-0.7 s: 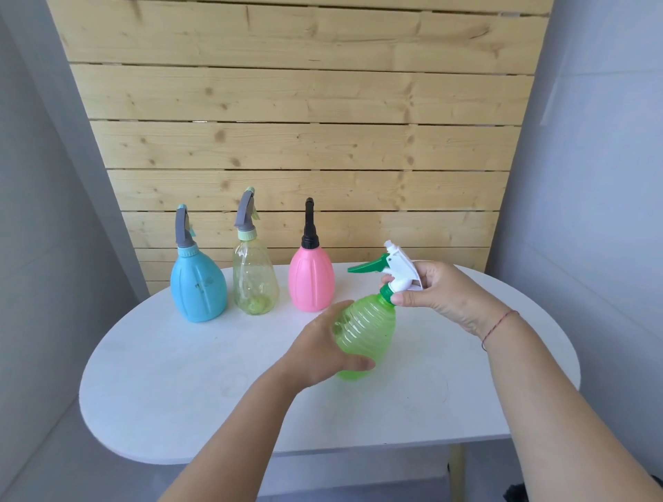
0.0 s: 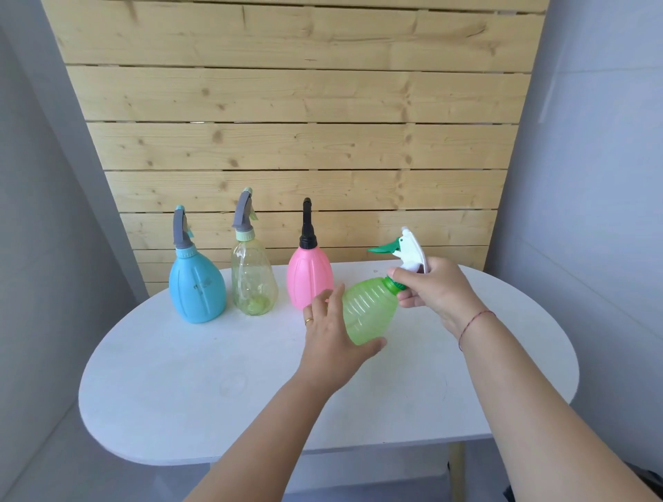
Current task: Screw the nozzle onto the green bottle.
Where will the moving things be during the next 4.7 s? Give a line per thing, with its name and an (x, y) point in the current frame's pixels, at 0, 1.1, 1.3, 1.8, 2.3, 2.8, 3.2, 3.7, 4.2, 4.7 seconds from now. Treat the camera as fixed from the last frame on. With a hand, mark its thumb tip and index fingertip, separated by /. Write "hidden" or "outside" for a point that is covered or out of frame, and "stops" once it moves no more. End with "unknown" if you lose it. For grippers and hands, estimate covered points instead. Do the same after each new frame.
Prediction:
green ribbed bottle: (365, 311) (379, 308) (393, 330) (379, 319) (374, 307) (377, 301) (377, 294) (381, 265) (381, 270) (381, 271)
white spray nozzle with green trigger: (409, 253) (389, 235) (396, 243) (388, 233) (381, 230) (377, 233) (370, 228) (383, 213) (381, 220) (382, 223)
left hand: (382, 337)/(340, 282) (411, 347)/(363, 294) (395, 346)/(399, 328) (393, 341)/(386, 305) (397, 338)/(371, 299) (412, 332)/(362, 281) (394, 321)/(370, 279) (391, 285)/(375, 256) (389, 287)/(374, 257) (387, 294)/(378, 264)
right hand: (389, 270)/(397, 275) (383, 265)/(377, 260) (398, 271)/(385, 271) (388, 262)/(377, 258) (377, 257)/(372, 254) (364, 256)/(378, 251) (385, 285)/(384, 260) (383, 259)/(385, 245) (384, 263)/(385, 250) (382, 268)/(385, 254)

